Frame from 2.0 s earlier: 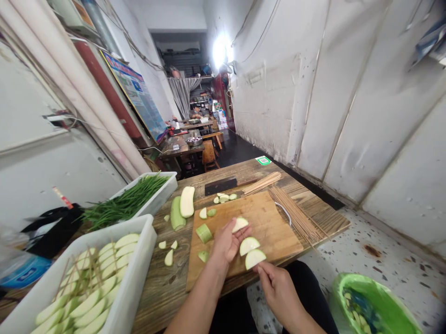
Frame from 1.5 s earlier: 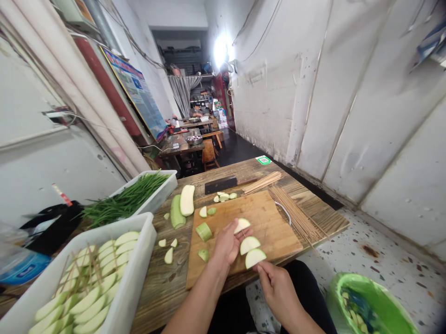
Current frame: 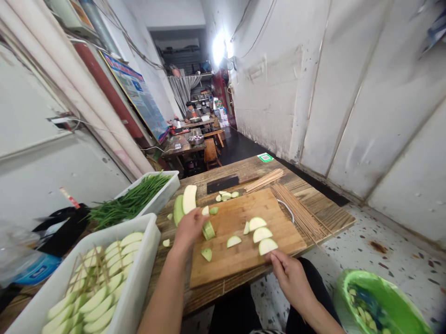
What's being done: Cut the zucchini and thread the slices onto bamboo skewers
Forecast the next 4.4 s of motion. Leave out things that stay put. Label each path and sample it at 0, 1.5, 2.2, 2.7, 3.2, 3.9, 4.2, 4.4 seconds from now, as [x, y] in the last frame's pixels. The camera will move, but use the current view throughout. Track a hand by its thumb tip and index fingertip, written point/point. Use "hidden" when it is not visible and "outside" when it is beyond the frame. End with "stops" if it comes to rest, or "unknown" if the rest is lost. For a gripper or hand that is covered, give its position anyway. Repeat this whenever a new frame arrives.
small zucchini slice: hidden hidden [233, 192] [246, 206] [249, 208] stops
half-moon zucchini slice: [205, 212] [224, 226] stops
left hand: [207, 217]/[203, 211] [223, 204]/[225, 202] [233, 193]/[235, 192] [243, 205]/[247, 204] [245, 206]/[248, 206] [249, 206]/[250, 207] stops

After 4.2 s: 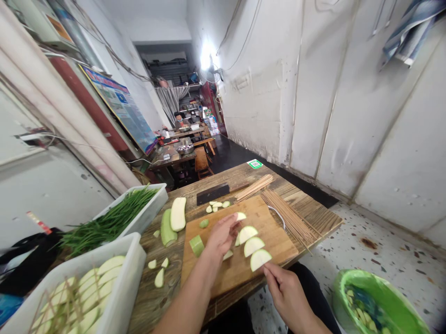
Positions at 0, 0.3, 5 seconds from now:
right hand: [264, 269]/[263, 283] [264, 268]/[265, 285] [291, 217]/[289, 219]

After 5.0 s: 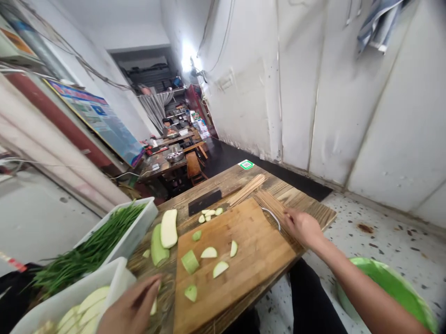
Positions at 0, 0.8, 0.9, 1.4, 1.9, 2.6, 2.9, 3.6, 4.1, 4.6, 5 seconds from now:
bamboo skewer: hidden hidden hidden hidden [279, 197] [243, 266] stops
half-moon zucchini slice: hidden hidden hidden [197, 207] [224, 229] [220, 234] stops
right hand: [286, 217]/[284, 220] [288, 210]/[290, 210] [288, 211]/[290, 209] [288, 210]/[289, 207] [283, 207]/[285, 209] [254, 283]/[244, 268] [253, 283]/[243, 267] [255, 287]/[244, 269] [255, 287]/[244, 270] stops

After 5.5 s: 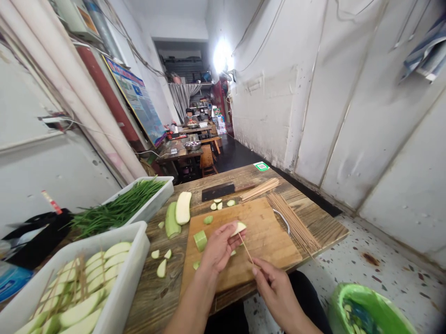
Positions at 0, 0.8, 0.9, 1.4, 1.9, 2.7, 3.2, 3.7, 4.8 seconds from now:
half-moon zucchini slice: hidden hidden hidden [220, 237] [220, 237] [222, 238] [234, 220] [234, 223] [235, 224]
bamboo skewer: [249, 255] [253, 250] [253, 250] [258, 247] [256, 243] [272, 246] [250, 254] stops
half-moon zucchini slice: [239, 228] [246, 226] [247, 227] [254, 232] [254, 233] [268, 237] [258, 266] stops
left hand: [236, 225]/[239, 223] [244, 222]/[247, 223] [245, 222]/[248, 223] [255, 229]/[256, 230] [253, 228]/[253, 229] [218, 244]/[227, 229] [235, 226]/[232, 218] [230, 221]/[232, 221] [231, 222]/[233, 220]
right hand: [254, 268]/[246, 260] [256, 260]/[245, 259] [256, 260]/[245, 260] [258, 250]/[249, 255] [258, 253]/[251, 259] [269, 244]/[263, 248] [261, 273]/[256, 286] [259, 276]/[253, 288] [258, 275]/[252, 288]

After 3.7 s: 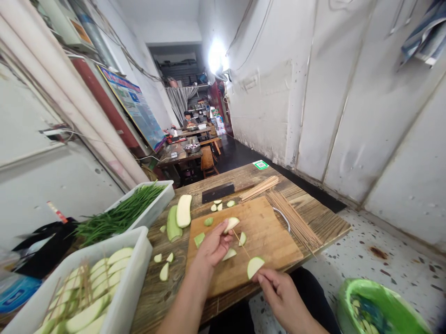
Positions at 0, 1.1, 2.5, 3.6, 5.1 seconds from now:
half-moon zucchini slice: [232, 224] [233, 224] [240, 227] [266, 231] [258, 246]
bamboo skewer: [247, 253] [247, 254] [250, 252] [274, 248] [262, 254]
half-moon zucchini slice: [255, 267] [256, 266] [257, 263] [271, 240] [264, 257]
left hand: [229, 221]/[230, 221] [230, 222]/[232, 220] [237, 225]/[239, 222] [224, 244]/[224, 232] [209, 244]/[209, 228]
right hand: [258, 276]/[254, 287] [258, 275]/[252, 288] [258, 270]/[254, 285] [271, 249]/[266, 255] [265, 265]/[264, 278]

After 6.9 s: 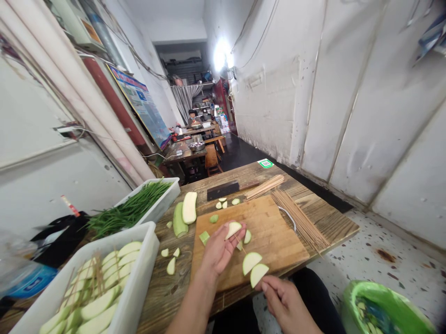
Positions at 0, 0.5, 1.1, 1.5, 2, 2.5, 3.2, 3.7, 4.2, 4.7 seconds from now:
half-moon zucchini slice: [233, 229] [232, 229] [234, 229] [231, 227] [233, 227] [233, 227] [235, 228] [238, 230] [240, 232] [242, 233]
left hand: [230, 225]/[235, 223] [229, 226]/[234, 223] [231, 225]/[235, 223] [229, 224]/[234, 221] [231, 224]/[236, 221] [231, 224]/[236, 222] [233, 223]/[237, 221] [235, 226]/[241, 223] [238, 226]/[243, 224] [241, 227]/[247, 225]

